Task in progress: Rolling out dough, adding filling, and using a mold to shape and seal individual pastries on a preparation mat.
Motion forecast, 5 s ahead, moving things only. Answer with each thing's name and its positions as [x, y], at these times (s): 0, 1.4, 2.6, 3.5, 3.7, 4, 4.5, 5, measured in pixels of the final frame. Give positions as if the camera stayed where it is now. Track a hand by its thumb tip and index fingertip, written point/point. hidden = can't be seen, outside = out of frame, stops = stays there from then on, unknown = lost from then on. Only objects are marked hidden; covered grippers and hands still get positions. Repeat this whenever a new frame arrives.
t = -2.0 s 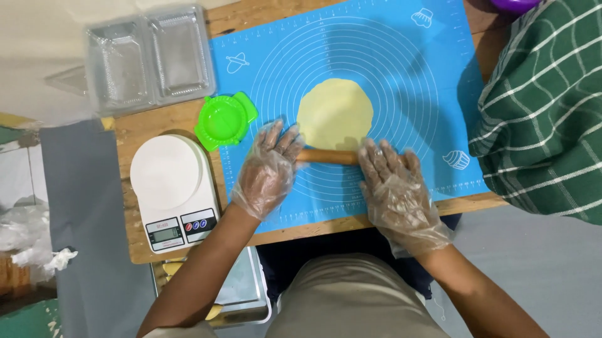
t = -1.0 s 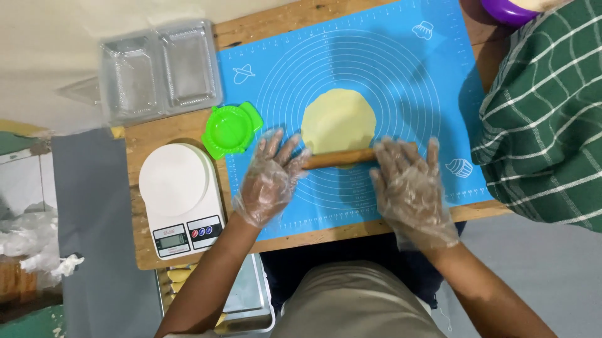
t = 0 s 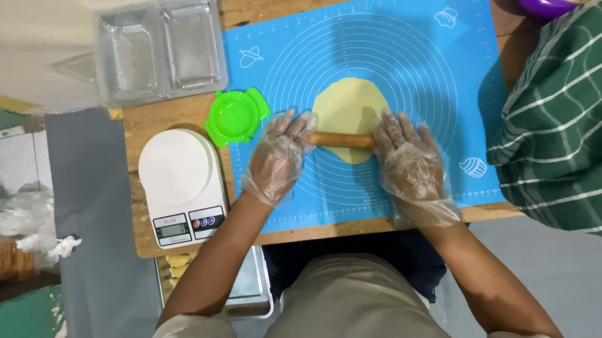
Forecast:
wooden rolling pin: [343, 141] [345, 150] [350, 164] [490, 97] [497, 89] [485, 62] stops
left hand: [311, 146]/[315, 126] [318, 159]/[317, 127] [319, 170]/[318, 140] [339, 90]/[332, 80] [334, 83]/[329, 83] [339, 81]/[309, 66] [347, 81]/[341, 85] [304, 95]/[287, 67]
right hand: [374, 152]/[375, 127] [384, 151]/[373, 123] [388, 171]/[376, 150] [482, 110]/[484, 125] [468, 122]/[467, 112] [383, 94]/[383, 72] [351, 91]/[348, 75] [352, 91]/[346, 91]

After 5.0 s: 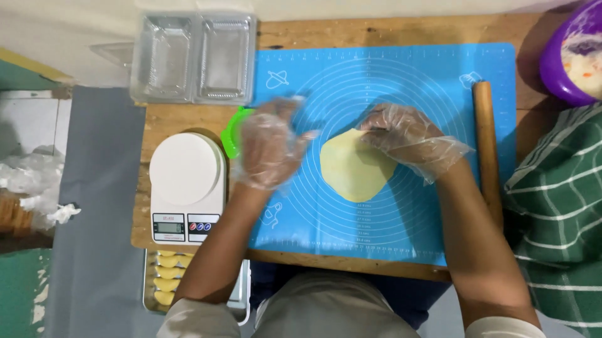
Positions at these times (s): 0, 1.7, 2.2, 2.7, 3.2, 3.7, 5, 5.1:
round yellow dough sheet: [357, 165] [451, 179] [454, 175] [457, 173] [448, 175] [447, 180] [396, 152] [397, 151]
green plastic pastry mold: [235, 133] [352, 184] [379, 155] [393, 155] [397, 153] [408, 162] hidden hidden
left hand: [320, 132]/[309, 104] [350, 221]/[344, 190] [367, 175]/[359, 182] [375, 176]/[379, 168] [377, 176]/[380, 157] [386, 192]/[390, 136] [391, 132]/[387, 130] [389, 132]/[385, 130]
right hand: [366, 137]/[361, 135] [469, 173]/[479, 169] [469, 165]/[479, 160] [469, 166]/[479, 161] [461, 168]/[473, 162] [449, 172]/[460, 163] [410, 127]/[409, 118] [410, 128]/[410, 118]

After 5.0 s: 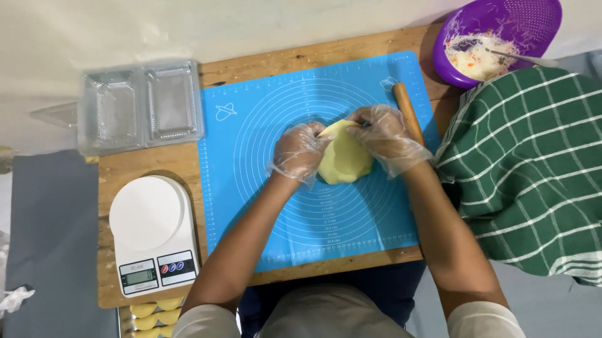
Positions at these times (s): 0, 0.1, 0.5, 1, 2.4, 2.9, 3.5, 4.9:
round yellow dough sheet: [344, 153] [344, 152] [346, 149] [347, 148] [339, 154] [302, 122] [289, 109] [296, 114]
green plastic pastry mold: hidden hidden hidden hidden [338, 155] [302, 125] [284, 110] [296, 116]
left hand: [333, 136]/[330, 135] [332, 137]/[329, 136] [333, 133]/[329, 132] [330, 129]/[322, 130] [318, 133]/[307, 125] [294, 107]/[301, 106] [267, 103]/[284, 94] [293, 113]/[288, 110]
right hand: [349, 129]/[347, 122] [349, 129]/[347, 121] [349, 120]/[348, 115] [366, 182]/[377, 127] [357, 143]/[366, 110] [328, 115]/[336, 90] [284, 148]/[280, 126] [294, 143]/[291, 131]

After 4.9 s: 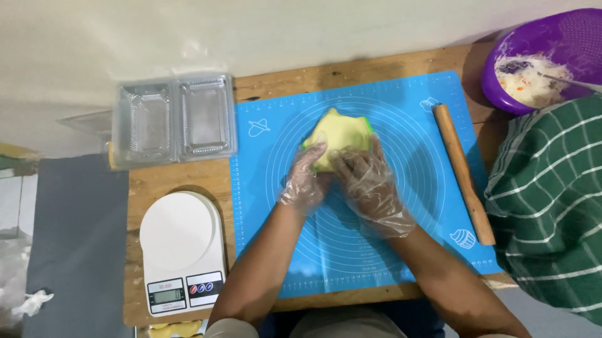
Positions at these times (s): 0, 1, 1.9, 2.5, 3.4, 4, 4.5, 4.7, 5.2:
left hand: [338, 139]/[329, 134] [316, 125]/[326, 124] [310, 129]/[323, 124] [316, 125]/[336, 119] [321, 127]/[329, 124] [307, 127]/[321, 117] [317, 124]/[326, 120] [316, 129]/[328, 127] [320, 129]/[334, 130]
right hand: [333, 167]/[332, 156] [333, 179]/[329, 154] [341, 167]/[332, 160] [333, 168]/[335, 152] [323, 179]/[332, 154] [329, 180]/[333, 157] [323, 185]/[327, 159] [318, 192]/[323, 157] [315, 189]/[325, 150]

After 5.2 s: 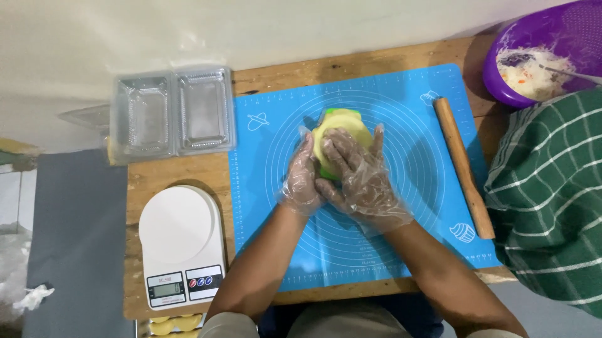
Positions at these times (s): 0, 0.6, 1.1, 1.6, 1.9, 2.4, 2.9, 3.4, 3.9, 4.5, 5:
round yellow dough sheet: [341, 141] [343, 141] [347, 145] [354, 158] [354, 157] [355, 150] [352, 144] [330, 129] [313, 124] [385, 104] [446, 85]
green plastic pastry mold: [338, 144] [340, 145] [345, 147] [353, 159] [353, 157] [352, 150] [351, 146] [333, 133] [315, 127] [386, 107] [446, 88]
metal spoon: [562, 71] [562, 71] [562, 71] [562, 71] [562, 71] [562, 71] [562, 71] [562, 71] [544, 61] [562, 47] [597, 38]
left hand: [320, 121]/[334, 122] [321, 118]/[334, 118] [318, 134]/[335, 122] [362, 146]/[352, 137] [357, 145]/[348, 140] [358, 150]/[348, 133] [365, 150]/[347, 123] [326, 127]/[322, 112] [305, 125]/[307, 112] [370, 103]/[368, 83] [430, 77]/[430, 60]
right hand: [315, 182]/[324, 143] [318, 179]/[327, 144] [358, 145]/[374, 125] [357, 144]/[370, 132] [356, 143]/[368, 132] [360, 147]/[370, 132] [352, 158]/[372, 126] [460, 134]/[466, 95] [544, 86]/[554, 67] [578, 52]/[570, 62] [555, 45]/[553, 51]

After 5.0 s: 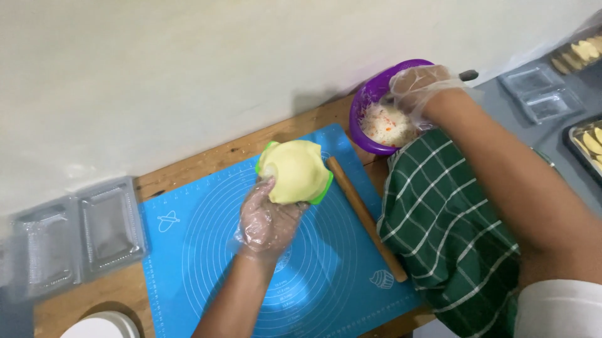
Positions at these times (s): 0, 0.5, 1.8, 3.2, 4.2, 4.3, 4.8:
round yellow dough sheet: [293, 172] [316, 158] [374, 116] [373, 120] [316, 151] [306, 160] [252, 207]
green plastic pastry mold: [294, 174] [317, 160] [377, 123] [375, 125] [317, 154] [307, 163] [253, 210]
metal spoon: [425, 88] [416, 98] [458, 7] [393, 80] [399, 99] [398, 104] [390, 135]
portion of shredded filling: hidden hidden [422, 37] [373, 116] [316, 150] [306, 160] [252, 207]
left hand: [272, 173]/[277, 152] [297, 155]/[302, 137] [355, 93]/[366, 92] [338, 91]/[362, 98] [277, 134]/[302, 127] [266, 146]/[292, 137] [205, 199]/[239, 187]
right hand: [397, 100]/[402, 102] [361, 118]/[388, 109] [422, 28]/outside [384, 82]/[387, 85] [405, 88]/[406, 90] [389, 96]/[383, 95] [291, 172]/[290, 159]

